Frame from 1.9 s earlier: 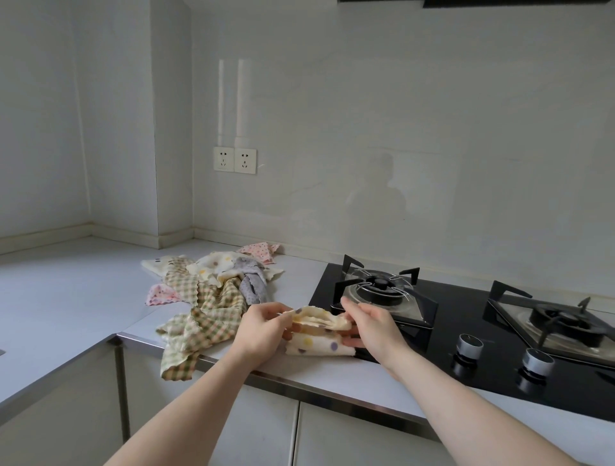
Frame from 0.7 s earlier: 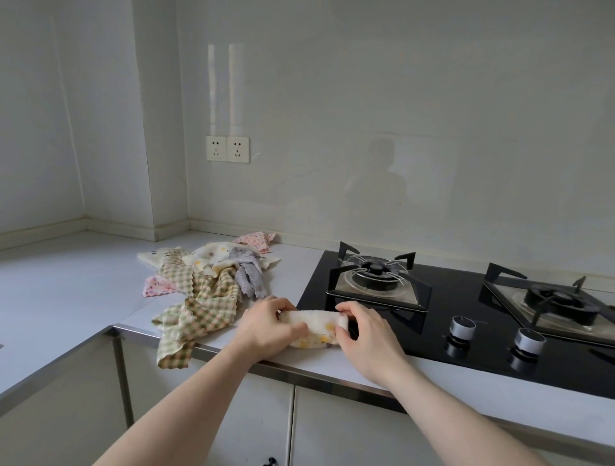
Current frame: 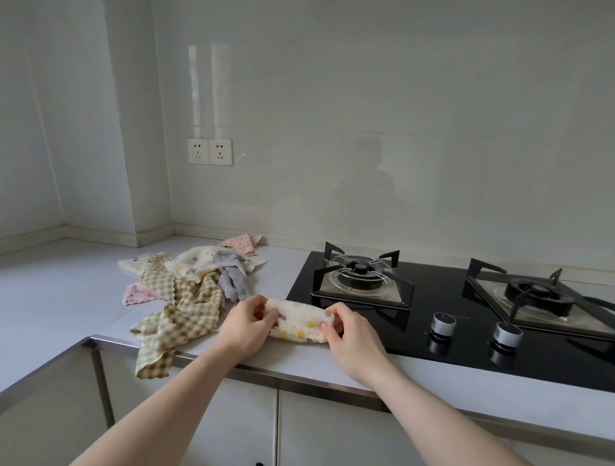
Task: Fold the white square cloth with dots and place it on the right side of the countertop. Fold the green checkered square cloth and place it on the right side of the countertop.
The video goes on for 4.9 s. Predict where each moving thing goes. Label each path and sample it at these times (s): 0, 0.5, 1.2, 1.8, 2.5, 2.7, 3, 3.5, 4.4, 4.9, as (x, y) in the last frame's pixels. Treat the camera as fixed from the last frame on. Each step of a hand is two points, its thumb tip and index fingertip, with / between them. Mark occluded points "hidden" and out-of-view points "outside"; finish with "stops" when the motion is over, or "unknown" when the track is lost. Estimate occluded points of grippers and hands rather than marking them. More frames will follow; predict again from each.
white cloth with colored dots: (299, 322) (303, 314) (383, 207) outside outside outside outside outside outside hidden
left hand: (277, 313)/(272, 319) (281, 307)/(280, 316) (350, 223)/(324, 240) outside outside outside outside outside outside outside
right hand: (323, 321)/(323, 318) (324, 323)/(325, 322) (419, 250)/(418, 248) outside outside outside outside outside outside outside

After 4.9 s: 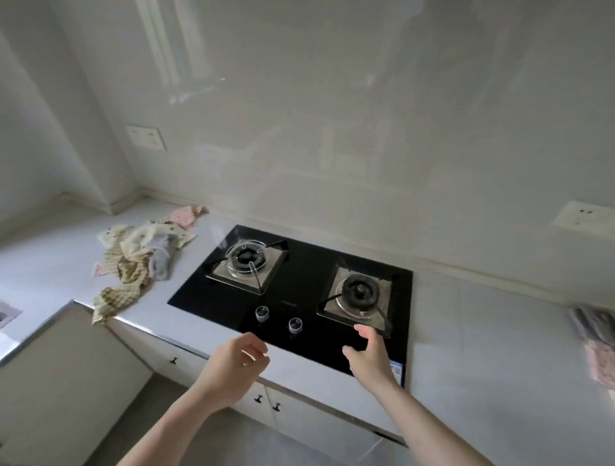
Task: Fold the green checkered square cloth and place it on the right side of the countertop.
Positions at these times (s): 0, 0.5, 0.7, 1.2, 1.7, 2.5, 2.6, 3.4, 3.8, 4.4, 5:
green checkered cloth: (115, 298) (115, 298) (115, 298) (115, 298) (115, 299) (136, 295) (156, 299) (179, 317) (182, 311) (129, 305) (163, 316)
left hand: (266, 359)/(267, 355) (153, 337)/(153, 334) (116, 334)/(115, 330) (95, 316)/(97, 306) (93, 305)/(98, 301) (109, 254)/(111, 244) (121, 267)/(126, 257) (153, 289)/(154, 280) (136, 290)/(145, 283) (61, 288)/(65, 295) (103, 289)/(104, 295)
right hand: (344, 349)/(352, 327) (218, 315)/(218, 296) (193, 302)/(191, 287) (165, 284)/(166, 271) (127, 284)/(132, 273) (131, 276)/(134, 279) (151, 282)/(158, 288) (172, 306)/(167, 305) (175, 308)/(171, 306) (135, 300)/(132, 307) (173, 299)/(172, 303)

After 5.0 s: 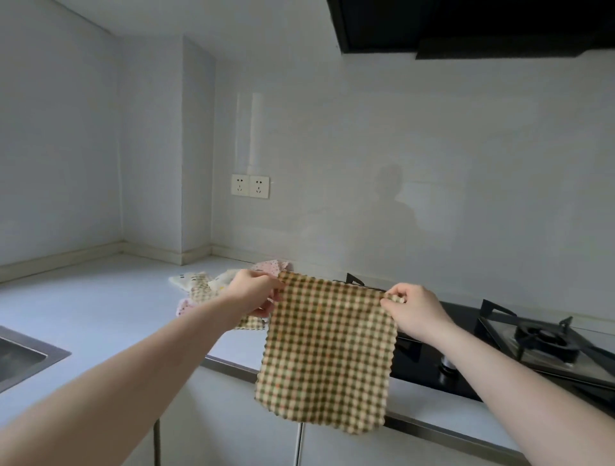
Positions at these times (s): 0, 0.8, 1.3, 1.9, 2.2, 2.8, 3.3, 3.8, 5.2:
green checkered cloth: (329, 351) (328, 345) (326, 356) (324, 359) (326, 359) (335, 355) (309, 356) (295, 358) (301, 349)
left hand: (278, 285)/(282, 292) (290, 305)/(290, 308) (276, 343)/(281, 338) (290, 330)/(277, 320) (293, 334)/(281, 324) (286, 332)/(281, 325) (279, 334)/(283, 323) (271, 333)/(282, 326) (284, 332)/(286, 323)
right hand: (383, 300)/(381, 306) (372, 315)/(367, 316) (370, 367)/(367, 370) (372, 354)/(378, 346) (360, 348)/(371, 338) (372, 335)/(375, 333) (311, 328)/(318, 320) (291, 338)/(296, 328) (326, 346)/(316, 327)

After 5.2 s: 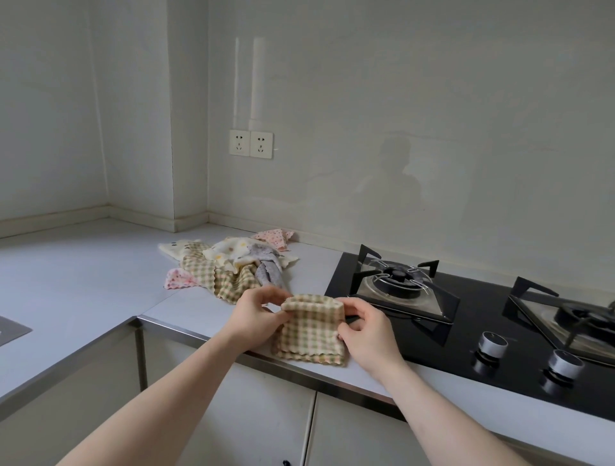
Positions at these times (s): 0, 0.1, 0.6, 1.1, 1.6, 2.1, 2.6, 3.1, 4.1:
green checkered cloth: (311, 330) (310, 330) (312, 325) (309, 335) (313, 336) (314, 330) (322, 319) (317, 306) outside
left hand: (292, 310)/(294, 299) (291, 312)/(293, 303) (286, 313)/(292, 303) (276, 324)/(286, 332) (299, 328)/(298, 318) (291, 318)/(289, 315) (298, 310)/(294, 315) (296, 312)/(288, 315) outside
right hand: (343, 327)/(331, 305) (335, 323)/(334, 295) (340, 324)/(334, 317) (337, 333)/(335, 343) (323, 339)/(328, 325) (337, 332)/(337, 329) (336, 321)/(337, 317) (328, 323)/(327, 318) outside

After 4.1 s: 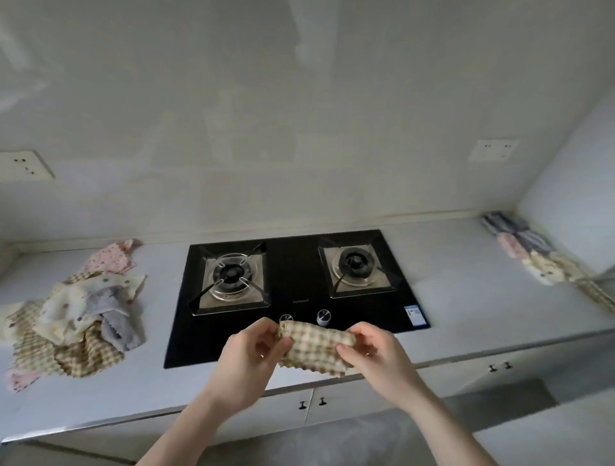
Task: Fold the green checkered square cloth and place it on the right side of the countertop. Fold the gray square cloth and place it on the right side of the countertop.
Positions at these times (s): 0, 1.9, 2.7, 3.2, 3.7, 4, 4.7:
green checkered cloth: (314, 348) (590, 290) (605, 284) hidden hidden hidden hidden
left hand: (288, 339)/(284, 344) (500, 261)/(499, 259) (481, 265)/(481, 263) (402, 317)/(399, 314) (278, 424)/(272, 417) (179, 444)/(171, 434) (63, 392)/(56, 374)
right hand: (338, 348)/(339, 348) (601, 314)/(597, 312) (557, 268)/(560, 266) (429, 275)/(421, 265) (331, 347)/(314, 329) (243, 348)/(225, 333) (138, 341)/(131, 324)

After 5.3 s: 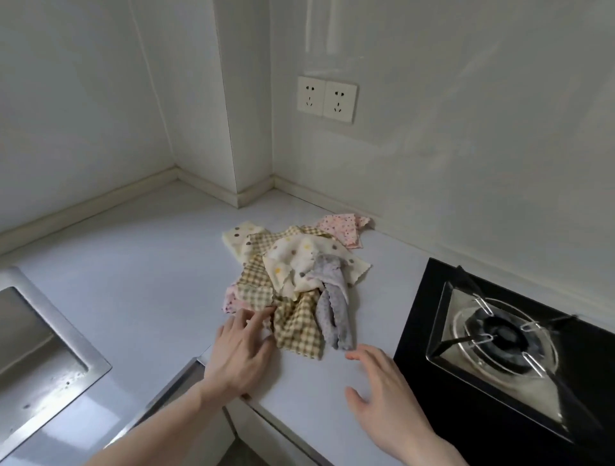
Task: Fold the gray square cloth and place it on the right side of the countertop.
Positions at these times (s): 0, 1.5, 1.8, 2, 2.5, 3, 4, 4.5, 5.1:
green checkered cloth: (281, 307) (289, 345) (256, 360) (263, 420) outside outside (380, 388) (373, 415) (377, 427)
left hand: (274, 336)/(274, 308) (255, 337)/(255, 334) (261, 309)/(253, 310) (298, 378)/(271, 375) outside outside (338, 338)/(344, 346) (324, 381)/(329, 386) (309, 433)/(321, 425)
right hand: (347, 383)/(344, 352) (353, 434)/(359, 397) (358, 445)/(368, 422) outside/(361, 465) outside outside (470, 375)/(456, 374) (455, 447)/(440, 444) outside

